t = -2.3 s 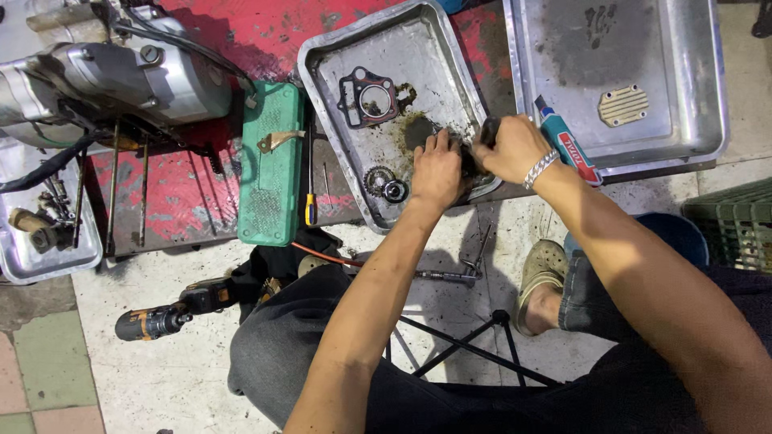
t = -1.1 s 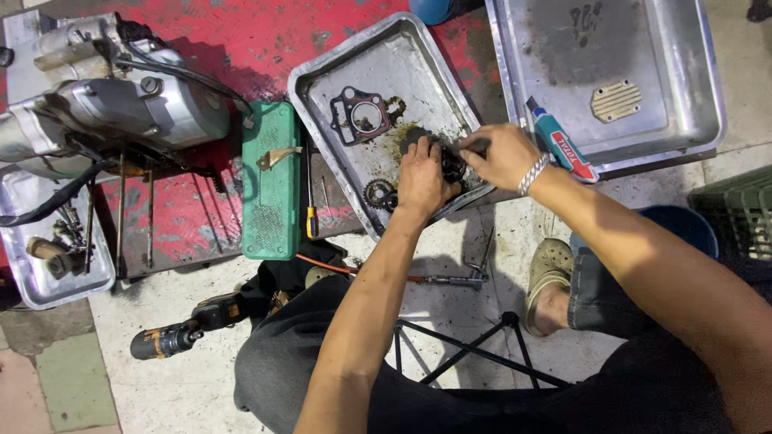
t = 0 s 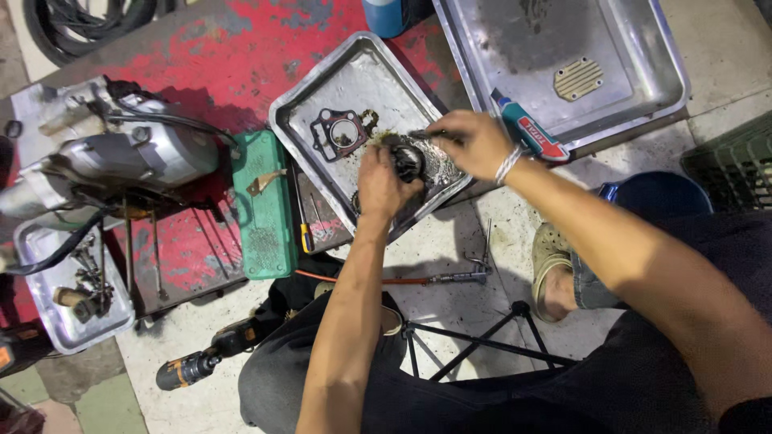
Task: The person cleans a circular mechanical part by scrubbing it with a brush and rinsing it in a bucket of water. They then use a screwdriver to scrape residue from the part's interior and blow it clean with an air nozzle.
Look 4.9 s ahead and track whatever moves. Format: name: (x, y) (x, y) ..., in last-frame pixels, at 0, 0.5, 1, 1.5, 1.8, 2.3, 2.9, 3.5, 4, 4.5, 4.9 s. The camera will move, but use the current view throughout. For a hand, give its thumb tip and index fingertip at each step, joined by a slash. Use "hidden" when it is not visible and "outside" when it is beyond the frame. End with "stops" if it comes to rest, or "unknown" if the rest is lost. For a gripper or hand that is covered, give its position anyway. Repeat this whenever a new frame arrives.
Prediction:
round metal cover: (404, 160) (406, 163) (567, 229) (590, 223) (569, 210) (575, 212) (557, 210) (591, 192) stops
paintbrush with black and orange handle: (428, 134) (367, 119) stops
blue plastic bucket: (654, 205) (654, 205) (613, 242) (571, 218) (543, 213) stops
left hand: (420, 184)/(386, 147) (399, 170)/(406, 158) (555, 246)/(557, 221) (582, 216)/(597, 210) (566, 233)/(564, 192) (587, 204)/(569, 220) (569, 195)/(556, 199) (582, 193)/(583, 185) (582, 188)/(581, 189) (605, 206)/(603, 193) (599, 208)/(599, 199)
right hand: (444, 152)/(433, 137) (470, 227)/(448, 196) (631, 317)/(620, 287) (627, 270)/(618, 248) (589, 226)/(585, 212) (589, 197)/(569, 209) (565, 204)/(559, 202) (605, 192)/(593, 187) (614, 191)/(604, 178) (601, 194)/(590, 184) (590, 198)/(581, 187)

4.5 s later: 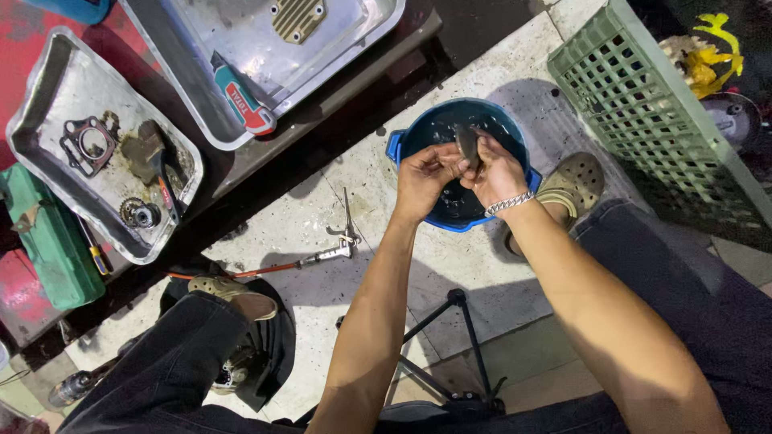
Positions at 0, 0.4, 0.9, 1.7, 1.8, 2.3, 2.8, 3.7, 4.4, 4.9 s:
round metal cover: (467, 146) (471, 147) (473, 147) (464, 158) (462, 166) (461, 158) (458, 170) (459, 163) (462, 156) (463, 167)
left hand: (464, 164)/(461, 147) (464, 166)/(468, 152) (461, 162)/(466, 155) (448, 153)/(447, 157) (458, 161)/(455, 156) (469, 159)/(457, 145) (440, 146)/(438, 150) (453, 147)/(451, 149) (456, 152)/(452, 143) (446, 169)/(440, 166)
right hand: (483, 140)/(470, 130) (482, 143)/(469, 134) (485, 143)/(478, 129) (475, 152)/(480, 152) (476, 156)/(484, 153) (482, 150)/(470, 158) (460, 165)/(457, 159) (468, 144)/(463, 150) (473, 141)/(469, 142) (484, 162)/(487, 153)

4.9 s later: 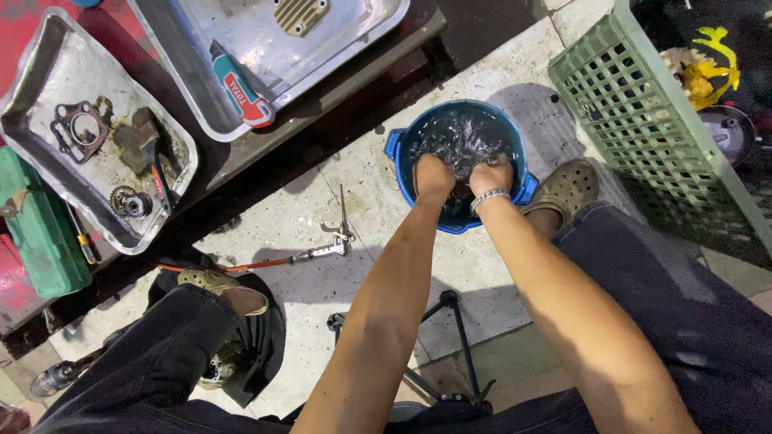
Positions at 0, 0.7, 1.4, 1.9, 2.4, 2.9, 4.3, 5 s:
left hand: (446, 166)/(440, 163) (449, 166)/(442, 166) (438, 150)/(438, 159) (445, 162)/(444, 160) (454, 159)/(447, 157) (452, 158)/(446, 153) (458, 159)/(458, 157) (449, 153)/(445, 158)
right hand: (485, 160)/(488, 151) (484, 163)/(488, 153) (478, 166)/(483, 155) (478, 160)/(482, 155) (476, 163)/(482, 154) (474, 161)/(481, 155) (475, 165)/(473, 153) (472, 153)/(469, 143)

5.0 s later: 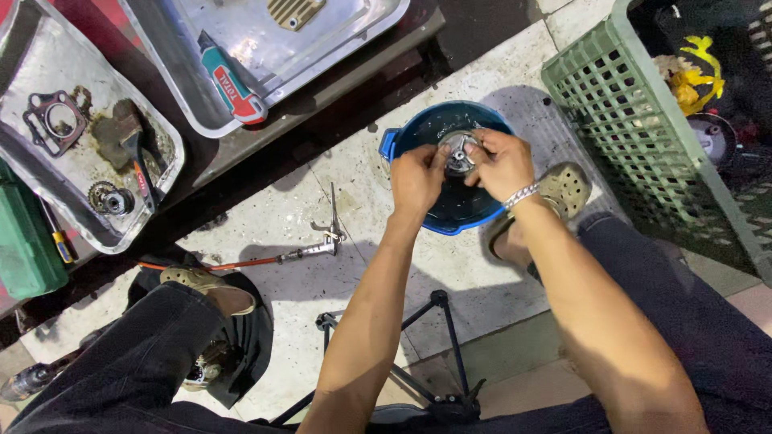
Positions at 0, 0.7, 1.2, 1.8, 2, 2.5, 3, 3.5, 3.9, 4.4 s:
round metal cover: (460, 153) (460, 152) (453, 137) (459, 133) (459, 133) (468, 143) (371, 190) (285, 231) (284, 229) (269, 227)
metal air blow gun on orange hose: (323, 248) (323, 248) (323, 248) (323, 248) (323, 248) (323, 248) (323, 248) (361, 220) (381, 233) (304, 274)
left hand: (446, 149)/(442, 154) (446, 151)/(449, 147) (439, 144)/(439, 134) (448, 148)/(444, 134) (448, 149)/(442, 133) (447, 157)/(441, 139) (372, 194)/(380, 176) (285, 225)/(288, 217) (275, 228)/(280, 217) (252, 216)/(275, 216)
right hand: (469, 149)/(467, 138) (469, 138)/(471, 135) (468, 153)/(461, 126) (471, 150)/(460, 131) (470, 151)/(460, 135) (484, 144)/(467, 123) (392, 188)/(390, 178) (355, 213)/(349, 222) (376, 218)/(377, 213) (329, 244)/(320, 234)

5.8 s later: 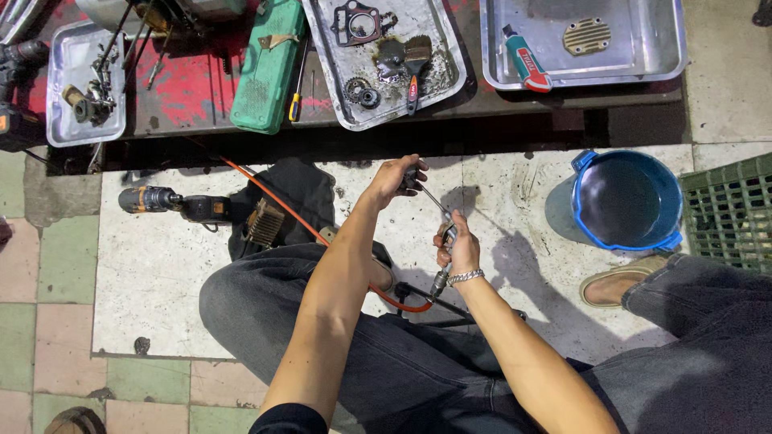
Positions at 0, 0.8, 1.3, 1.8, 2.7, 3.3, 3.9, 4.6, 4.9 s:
round metal cover: (410, 178) (406, 173) (404, 173) (398, 169) (394, 170) (397, 169) (405, 176) (393, 167) (399, 169)
left hand: (414, 156)/(424, 170) (405, 151)/(418, 162) (402, 149)/(418, 160) (394, 145)/(409, 154) (387, 146)/(405, 154) (390, 144)/(408, 153) (402, 152)/(418, 161) (387, 143)/(406, 151) (393, 145)/(411, 153)
right hand: (458, 211)/(443, 231) (443, 213)/(433, 234) (440, 211)/(429, 233) (441, 212)/(432, 234) (447, 209)/(435, 229) (439, 213)/(428, 233) (444, 206)/(432, 226) (436, 213)/(427, 234) (448, 207)/(436, 226)

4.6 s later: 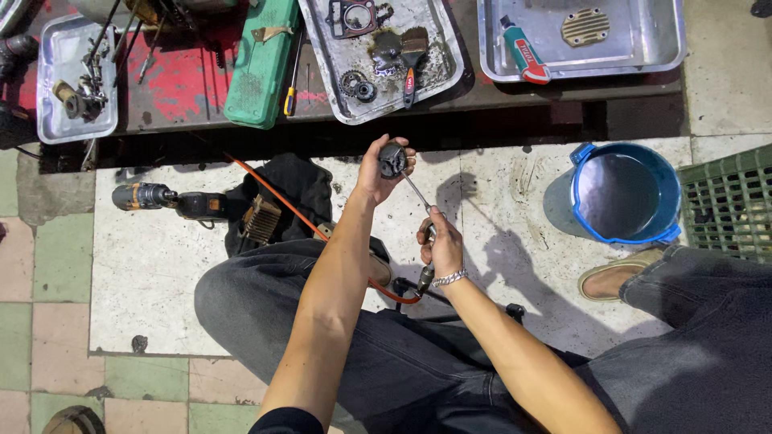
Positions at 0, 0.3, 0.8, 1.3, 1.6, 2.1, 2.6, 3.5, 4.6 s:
round metal cover: (391, 159) (397, 162) (400, 168) (403, 167) (398, 165) (392, 156) (396, 159) (440, 182) (318, 168)
metal air blow gun on orange hose: (432, 233) (440, 225) (439, 225) (433, 227) (432, 227) (430, 231) (437, 226) (466, 267) (408, 240)
left hand: (384, 134)/(404, 143) (390, 137)/(409, 145) (396, 143)/(417, 150) (400, 147)/(419, 152) (397, 143)/(412, 147) (386, 134)/(404, 138) (392, 138)/(410, 143) (436, 149)/(460, 165) (283, 159)/(307, 137)
right hand: (434, 207)/(425, 228) (446, 201)/(434, 220) (447, 200)/(434, 219) (438, 203)/(426, 223) (434, 205)/(424, 225) (434, 207)/(424, 228) (442, 201)/(431, 222) (478, 252)/(469, 247) (332, 114)/(318, 99)

